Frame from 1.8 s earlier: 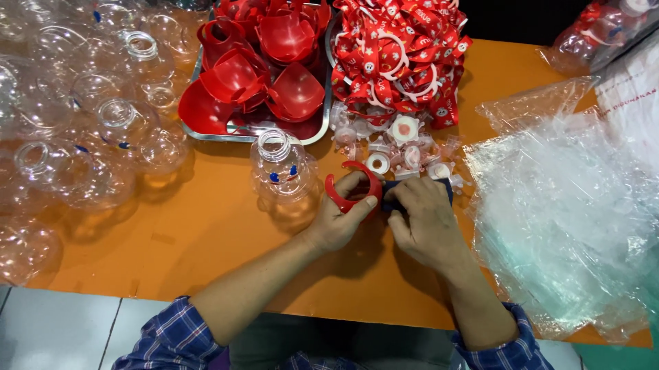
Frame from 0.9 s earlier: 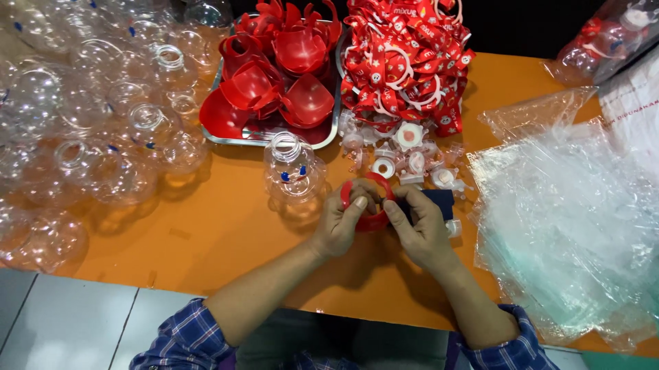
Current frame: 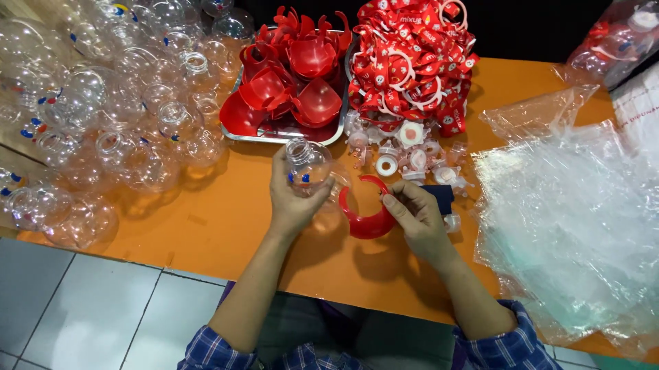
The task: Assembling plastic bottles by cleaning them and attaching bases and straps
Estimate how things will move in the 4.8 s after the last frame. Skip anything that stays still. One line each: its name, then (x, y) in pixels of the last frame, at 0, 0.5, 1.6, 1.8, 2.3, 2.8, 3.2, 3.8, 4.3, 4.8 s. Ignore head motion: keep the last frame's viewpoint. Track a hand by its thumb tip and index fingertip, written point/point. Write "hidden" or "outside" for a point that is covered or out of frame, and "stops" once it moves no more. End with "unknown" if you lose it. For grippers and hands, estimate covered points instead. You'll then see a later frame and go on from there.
clear bottle with blue eyes: (310, 179) (334, 188) (340, 203) (341, 204) (350, 213) (336, 184) (351, 177) (355, 172) (354, 174) (350, 178)
red curved plastic base: (368, 214) (370, 219) (373, 223) (372, 225) (375, 238) (360, 190) (356, 188) (354, 180) stops
left hand: (337, 181)/(301, 146) (345, 201)/(330, 153) (355, 220)/(349, 169) (359, 224)/(353, 175) (366, 237)/(365, 185) (336, 184)/(330, 154) (358, 205)/(353, 162) (370, 206)/(340, 155) (371, 204)/(344, 154) (363, 208)/(337, 153)
right hand: (387, 197)/(381, 204) (380, 197)/(376, 206) (373, 190)/(373, 203) (372, 190)/(370, 204) (368, 196)/(365, 209) (339, 231)/(369, 161) (353, 225)/(364, 161) (372, 191)/(375, 158) (371, 190)/(374, 158) (361, 198)/(371, 160)

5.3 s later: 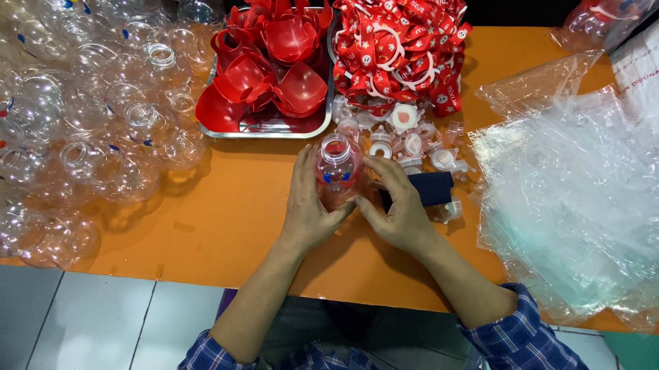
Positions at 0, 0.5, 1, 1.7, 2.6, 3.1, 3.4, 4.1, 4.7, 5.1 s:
clear bottle with blue eyes: (337, 175) (326, 167) (321, 162) stops
red curved plastic base: (339, 172) (330, 165) (323, 158) stops
navy blue cloth: (422, 189) (408, 194) (403, 195) (401, 176) (381, 196) (384, 183) stops
red lanyard with pink ring: hidden hidden hidden hidden hidden hidden hidden hidden (399, 13) outside
left hand: (357, 204)/(319, 148) (350, 194)/(307, 144) (330, 189)/(274, 141) (356, 215)/(357, 207) (371, 220)/(369, 222) (388, 220)/(385, 220) (395, 209)/(391, 208) (347, 76)/(344, 62) (345, 34)/(351, 31) outside
right hand: (355, 197)/(362, 160) (397, 175)/(407, 155) (394, 217)/(397, 192) (408, 188)/(404, 177) (370, 214)/(373, 195) (387, 162)/(379, 161) (398, 100)/(395, 98) (385, 60)/(401, 44) outside/(410, 1) outside

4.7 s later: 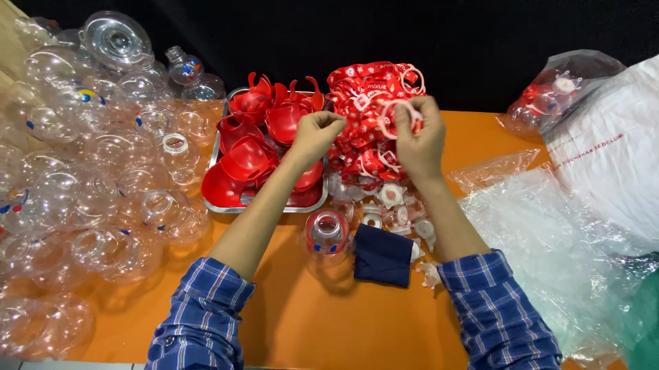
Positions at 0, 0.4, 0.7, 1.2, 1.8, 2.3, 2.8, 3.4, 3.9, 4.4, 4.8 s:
red lanyard with pink ring: (391, 121) (449, 112) (431, 229) (406, 295) (375, 300) (358, 301) (366, 303) (376, 274) (374, 303) (358, 297) (353, 293)
left hand: (344, 127)/(348, 123) (398, 131)/(389, 95) (425, 215)/(422, 183) (385, 286)/(377, 308) (329, 286)/(344, 295) (307, 292)/(319, 299) (317, 321)/(320, 314) (293, 274)/(294, 260) (355, 318)/(353, 277) (337, 278)/(338, 279) (348, 272)/(350, 275)
right hand: (398, 107)/(400, 113) (516, 81)/(488, 107) (496, 177)/(468, 194) (464, 247)/(448, 266) (420, 316)/(414, 309) (398, 311)/(388, 305) (430, 276)/(436, 275) (485, 263)/(458, 247) (398, 301)/(401, 277) (389, 296)/(398, 278) (397, 307)/(394, 300)

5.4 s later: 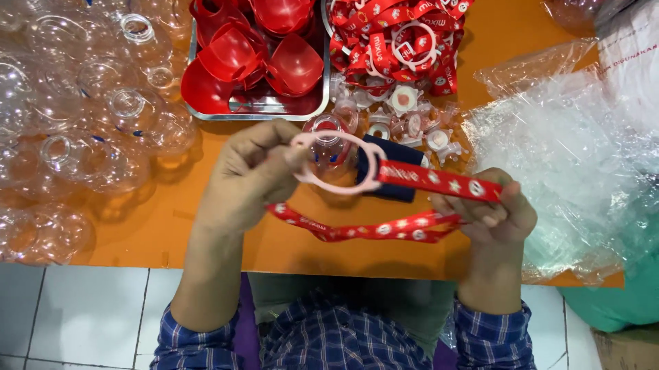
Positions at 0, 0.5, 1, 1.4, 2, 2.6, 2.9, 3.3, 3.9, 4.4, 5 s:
red lanyard with pink ring: (376, 195) (339, 190) (381, 193) (380, 195) (370, 203) (358, 192) (384, 202) (381, 205) (367, 201) (386, 202) (367, 208)
left hand: (302, 151)/(313, 147) (254, 146)/(268, 142) (366, 177)/(376, 174) (277, 170)/(294, 157) (269, 222)/(276, 217) (255, 182)/(252, 175) (295, 199)/(285, 191) (296, 196)/(293, 196) (285, 211)/(288, 200) (291, 207)/(287, 202) (375, 259)/(360, 163)
right hand: (522, 183)/(501, 221) (430, 219)/(417, 186) (412, 202)/(377, 186) (502, 173)/(481, 203) (500, 161)/(476, 193) (479, 177)/(461, 196) (516, 185)/(503, 217) (510, 178)/(490, 210) (461, 183)/(425, 194) (497, 179)/(458, 198) (407, 193)/(382, 207)

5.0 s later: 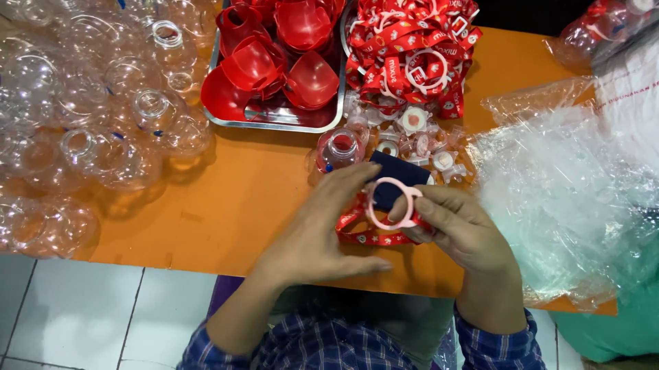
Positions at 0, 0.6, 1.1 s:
red lanyard with pink ring: (381, 216) (404, 191) (415, 194)
left hand: (389, 265)/(378, 172) (414, 199)/(416, 135) (419, 206)/(426, 143)
right hand: (421, 203)/(395, 216) (438, 195)/(427, 176) (448, 194)/(438, 192)

